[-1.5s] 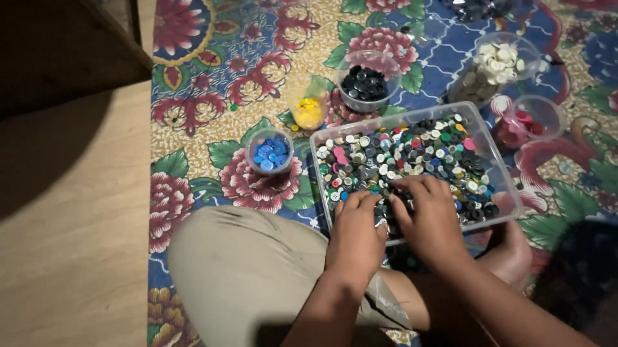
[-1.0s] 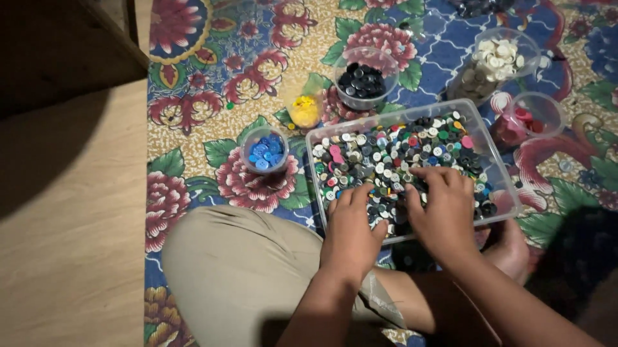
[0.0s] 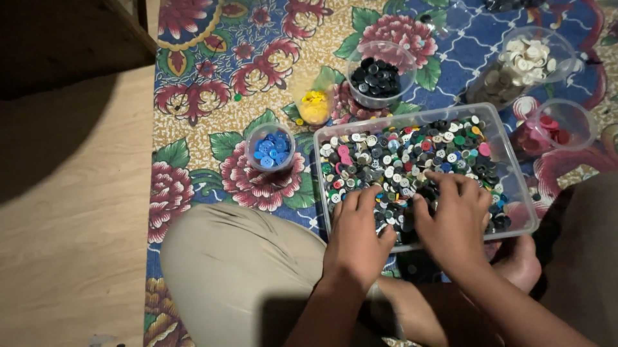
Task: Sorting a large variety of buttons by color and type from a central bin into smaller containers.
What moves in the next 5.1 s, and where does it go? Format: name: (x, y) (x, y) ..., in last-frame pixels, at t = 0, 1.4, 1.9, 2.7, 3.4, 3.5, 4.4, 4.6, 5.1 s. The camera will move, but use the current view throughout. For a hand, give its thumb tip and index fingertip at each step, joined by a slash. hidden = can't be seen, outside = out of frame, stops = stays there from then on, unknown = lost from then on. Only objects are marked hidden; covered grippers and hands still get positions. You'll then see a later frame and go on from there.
left hand: (388, 230)/(378, 190) (402, 226)/(400, 192) (390, 207)/(389, 190) (394, 209)/(395, 192) (389, 215)/(387, 187) (383, 213)/(384, 188) (402, 224)/(403, 204) (401, 228)/(404, 208) (388, 224)/(387, 207)
right hand: (418, 199)/(427, 177) (461, 175)/(456, 152) (420, 193)/(417, 177) (474, 201)/(444, 183) (455, 193)/(453, 174) (430, 200)/(428, 181) (427, 152)/(420, 168) (411, 94)/(401, 107) (436, 218)/(438, 185)

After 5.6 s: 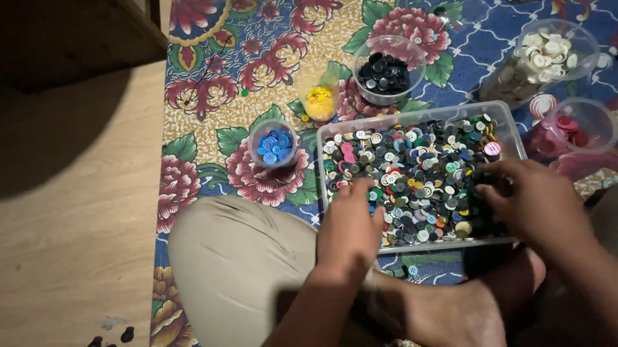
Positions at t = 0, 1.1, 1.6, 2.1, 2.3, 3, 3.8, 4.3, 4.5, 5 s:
left hand: (377, 213)/(369, 184) (421, 214)/(382, 182) (419, 202)/(417, 175) (334, 213)/(346, 211) (332, 216)/(341, 213) (365, 228)/(369, 218) (342, 197)/(349, 193) (355, 210)/(358, 217) (360, 211)/(367, 213) (281, 159)/(285, 161)
right hand: (488, 196)/(488, 174) (425, 244)/(412, 242) (460, 212)/(434, 190) (370, 235)/(358, 223) (375, 235)/(367, 224) (384, 228)/(377, 220) (375, 242)/(368, 232) (379, 213)/(374, 208) (383, 215)/(377, 206) (399, 214)/(392, 193)

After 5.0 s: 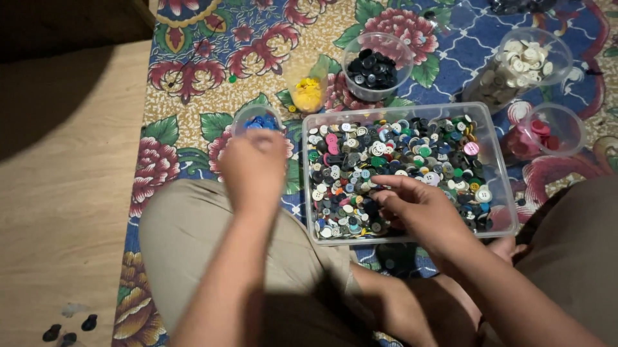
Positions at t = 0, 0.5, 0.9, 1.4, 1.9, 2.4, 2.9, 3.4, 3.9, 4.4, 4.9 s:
small blue button: hidden hidden hidden hidden hidden hidden (436, 170) (384, 189) hidden hidden hidden
left hand: (268, 141)/(272, 145) (282, 141)/(262, 129) (356, 224)/(358, 202) (360, 224)/(351, 192) (361, 227)/(364, 202) (360, 229)/(362, 204) (368, 222)/(368, 195) (379, 198)/(383, 185) (253, 141)/(254, 141) (330, 156)/(326, 147) (348, 209)/(356, 183)
right hand: (380, 202)/(375, 183) (400, 199)/(395, 182) (411, 193)/(407, 167) (397, 233)/(381, 211) (416, 160)/(418, 137) (416, 183)/(417, 167) (438, 180)/(434, 176) (396, 196)/(391, 195) (382, 214)/(374, 214) (405, 209)/(396, 191) (439, 215)/(424, 192)

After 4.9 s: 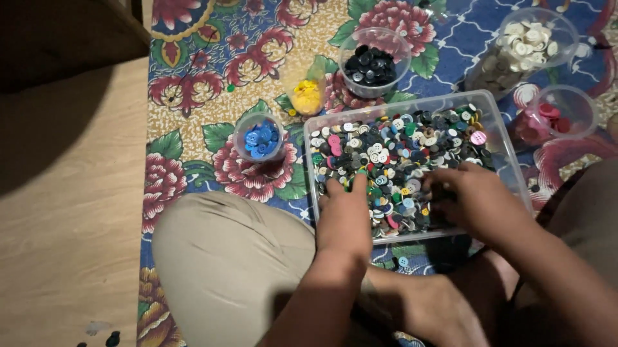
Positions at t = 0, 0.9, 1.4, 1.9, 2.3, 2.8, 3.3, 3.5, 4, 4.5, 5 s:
left hand: (352, 213)/(358, 186) (383, 235)/(380, 243) (367, 214)/(376, 178) (388, 221)/(365, 180) (379, 209)/(374, 184) (365, 194)/(379, 167) (369, 220)/(375, 192) (367, 222)/(374, 194) (364, 224)/(372, 199) (369, 225)/(377, 198) (386, 229)/(397, 200)
right hand: (446, 212)/(429, 190) (444, 230)/(419, 231) (456, 178)/(433, 166) (400, 204)/(394, 166) (407, 199)/(395, 179) (461, 184)/(431, 153) (432, 205)/(413, 184) (431, 196)/(424, 179) (430, 189)/(424, 178) (418, 201)/(416, 189) (444, 185)/(428, 163)

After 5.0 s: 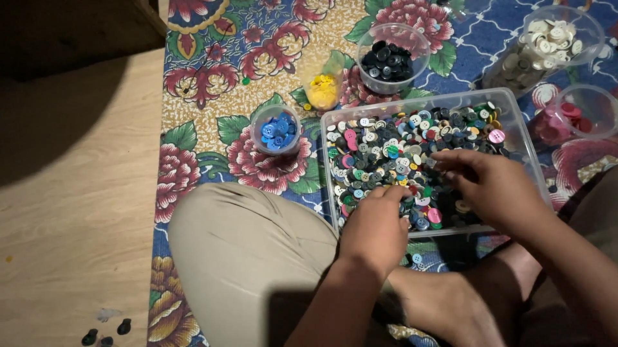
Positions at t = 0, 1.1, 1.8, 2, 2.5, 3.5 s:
left hand: (397, 224)/(408, 195) (384, 203)/(388, 182) (389, 217)/(399, 191) (392, 221)/(401, 193) (391, 224)/(401, 199) (371, 206)/(376, 183)
right hand: (455, 180)/(439, 158) (454, 182)/(436, 164) (435, 185)/(434, 180) (447, 175)/(446, 170) (439, 185)/(438, 177) (462, 181)/(452, 166)

